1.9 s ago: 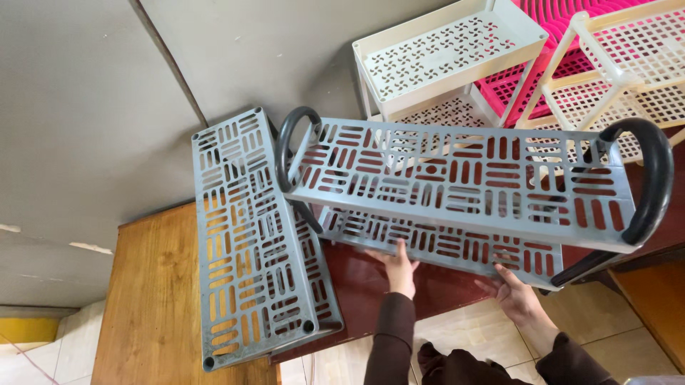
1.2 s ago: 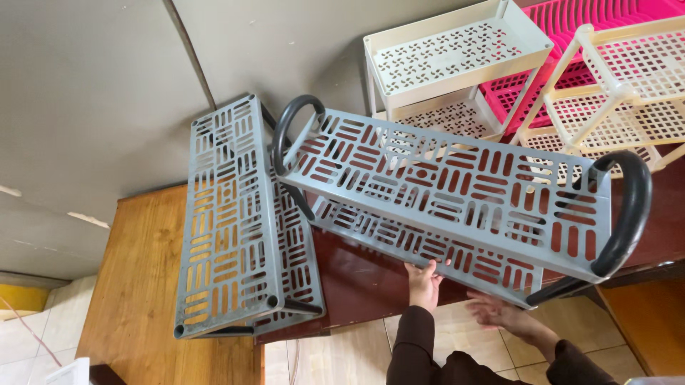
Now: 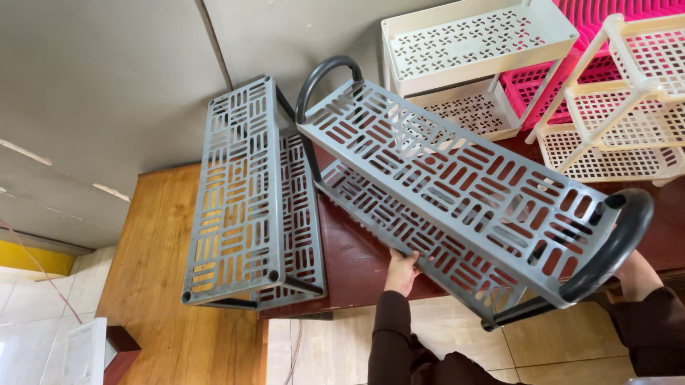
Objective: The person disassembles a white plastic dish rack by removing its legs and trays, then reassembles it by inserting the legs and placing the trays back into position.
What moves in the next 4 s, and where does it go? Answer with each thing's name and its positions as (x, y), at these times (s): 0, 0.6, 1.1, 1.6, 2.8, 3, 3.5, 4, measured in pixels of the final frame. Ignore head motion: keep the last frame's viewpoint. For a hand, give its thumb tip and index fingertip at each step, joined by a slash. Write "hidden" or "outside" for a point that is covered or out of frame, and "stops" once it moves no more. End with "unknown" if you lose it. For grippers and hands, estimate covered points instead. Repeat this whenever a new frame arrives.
gray rack with black handles: (441, 192) (387, 184) (371, 175) (374, 172) (372, 157) (373, 158) (370, 156) (349, 165)
gray rack without handles: (242, 192) (242, 192) (242, 192) (242, 192) (242, 185) (250, 188) (266, 186) (254, 186)
left hand: (414, 252)/(405, 239) (361, 233)/(352, 229) (346, 226)/(351, 221) (330, 235)/(345, 224) (235, 283)/(211, 298) (247, 284)/(220, 288) (263, 286)/(240, 308) (277, 294)/(227, 285)
right hand: (540, 230)/(530, 220) (489, 269)/(478, 250) (445, 288)/(432, 263) (443, 281)/(433, 266) (436, 263)/(426, 246) (436, 260)/(429, 245) (426, 264)/(422, 248) (419, 267)/(413, 206)

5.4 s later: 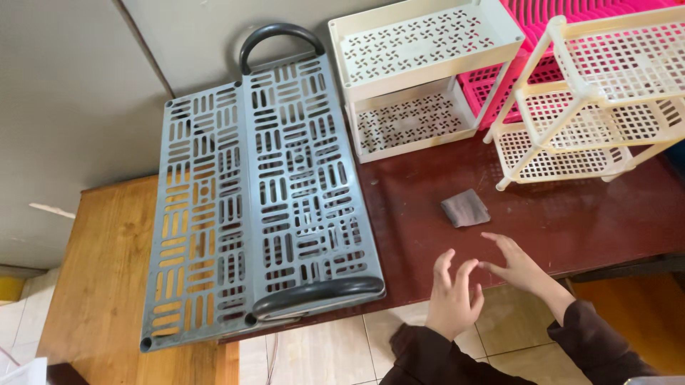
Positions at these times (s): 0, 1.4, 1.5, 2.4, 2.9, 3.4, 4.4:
small gray cloth: (466, 209) (462, 212) (461, 212) (417, 228) stops
cream tiered rack body: (583, 130) (598, 129) (601, 129) (595, 154) (609, 145) (592, 149) (582, 158)
cream lattice tray: (632, 59) (655, 57) (657, 56) (669, 51) (682, 37) (650, 39) (600, 86)
left hand: (475, 286)/(471, 260) (470, 232)/(470, 208) (467, 229)/(472, 208) (514, 187)/(487, 167) (507, 173)/(494, 166) (507, 173)/(491, 167) (556, 162)/(542, 144)
right hand: (480, 264)/(483, 231) (547, 172)/(543, 156) (553, 170)/(543, 156) (517, 216)/(508, 191) (536, 180)/(524, 146) (527, 173)/(512, 145) (674, 104)/(684, 93)

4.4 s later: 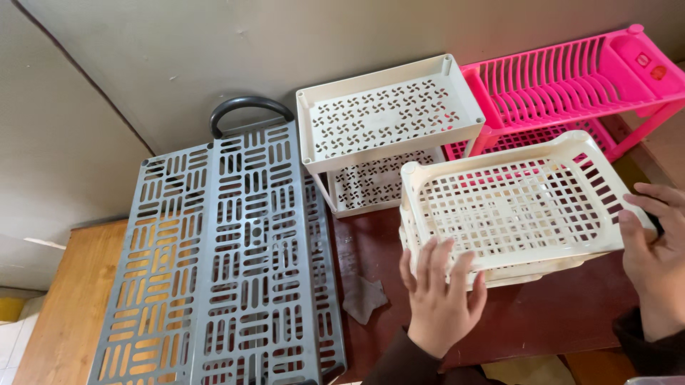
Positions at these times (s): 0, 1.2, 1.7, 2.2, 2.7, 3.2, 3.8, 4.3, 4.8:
cream tiered rack body: (503, 274) (489, 274) (481, 273) (487, 280) (516, 279) (472, 295) (483, 311) (504, 272) (468, 259)
cream lattice tray: (516, 205) (513, 201) (510, 196) (520, 200) (524, 200) (503, 213) (512, 218) (517, 213) (505, 199)
left hand: (480, 271)/(464, 252) (598, 250)/(580, 241) (612, 242)/(588, 244) (613, 249)/(597, 228) (431, 210)/(413, 187) (409, 226)/(404, 213) (410, 221)/(433, 219) (469, 248)/(475, 231) (536, 254)/(491, 231)
right hand: (615, 215)/(627, 203) (657, 221)/(596, 219) (659, 214)/(596, 210) (658, 219)/(605, 195) (623, 205)/(620, 191) (593, 188)/(613, 174) (572, 204)/(580, 152) (585, 174)/(572, 155) (640, 177)/(628, 164)

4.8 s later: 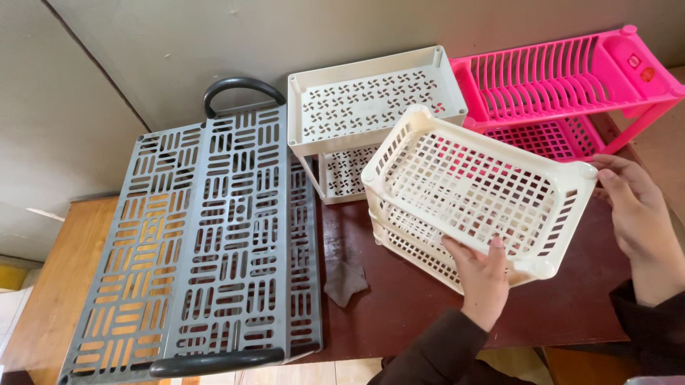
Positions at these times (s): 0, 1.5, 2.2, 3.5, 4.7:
cream tiered rack body: (433, 244) (467, 235) (477, 233) (456, 237) (452, 235)
cream lattice tray: (476, 189) (485, 164) (487, 165) (487, 170) (482, 167)
left hand: (496, 241)/(459, 218) (400, 231)/(394, 228) (400, 225)/(416, 209) (517, 231)/(521, 208) (529, 218)/(527, 200)
right hand: (605, 173)/(598, 160) (578, 192)/(603, 172) (432, 222)/(413, 200) (597, 200)/(599, 189) (616, 194)/(556, 194)

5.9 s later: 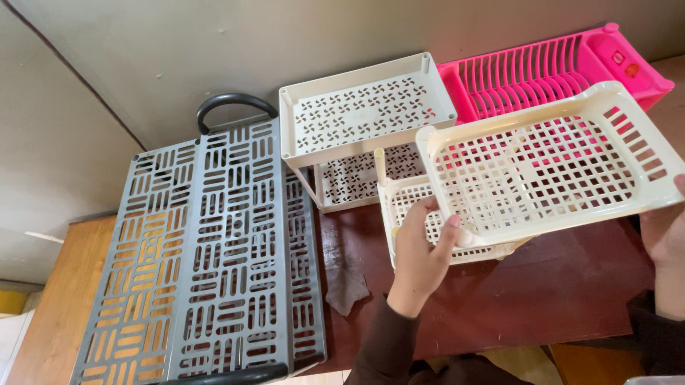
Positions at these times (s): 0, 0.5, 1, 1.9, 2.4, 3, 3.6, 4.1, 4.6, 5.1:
cream tiered rack body: (444, 219) (444, 219) (444, 219) (456, 222) (448, 238) (456, 243) (450, 238) (444, 240) (429, 242) (426, 242)
cream lattice tray: (551, 171) (628, 210) outside (572, 269) (561, 272) (561, 265) stops
cream plastic leg: (397, 237) (397, 237) (397, 237) (397, 237) (382, 264) (399, 278) (391, 268) (382, 268) (363, 274) (350, 271)
left hand: (455, 218)/(443, 202) (567, 278)/(535, 246) (648, 307)/(612, 273) (506, 281)/(496, 267) (464, 287)/(459, 283) (470, 291)/(466, 284) (403, 283)/(375, 277) (390, 276)/(385, 266) stops
right hand: (677, 178)/(653, 153) outside outside (612, 275)/(626, 257) (595, 264)/(595, 244) (548, 250)/(543, 230) (529, 250)/(524, 228) (558, 257)/(575, 251) (422, 284)/(424, 254) (403, 288)/(390, 249)

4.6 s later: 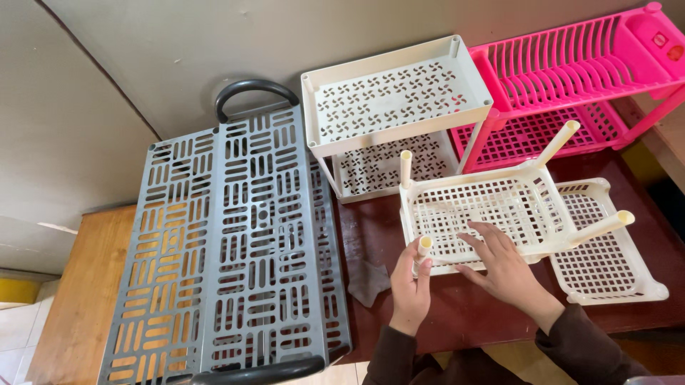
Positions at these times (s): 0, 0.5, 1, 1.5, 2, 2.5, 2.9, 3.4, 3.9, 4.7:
cream tiered rack body: (482, 219) (473, 220) (471, 209) (471, 205) (473, 204) (475, 204) (474, 203) (473, 203) (475, 201) (480, 207)
cream plastic leg: (424, 251) (419, 249) (416, 240) (418, 236) (419, 236) (420, 234) (420, 234) (420, 232) (419, 230) (421, 226)
left hand: (426, 259)/(421, 239) (426, 255)/(423, 242) (428, 252)/(416, 241) (433, 253)/(422, 245) (425, 253)/(424, 239) (430, 250)/(413, 246) (426, 250)/(422, 237) (430, 250)/(428, 233) (435, 249)/(426, 231) (441, 231)/(419, 232)
right hand: (463, 265)/(465, 234) (439, 270)/(425, 230) (448, 264)/(423, 229) (443, 264)/(421, 228) (443, 269)/(436, 255) (440, 266)/(440, 259) (440, 267)/(436, 258) (438, 268)/(434, 258) (441, 269)/(436, 259) (443, 265)/(439, 253)

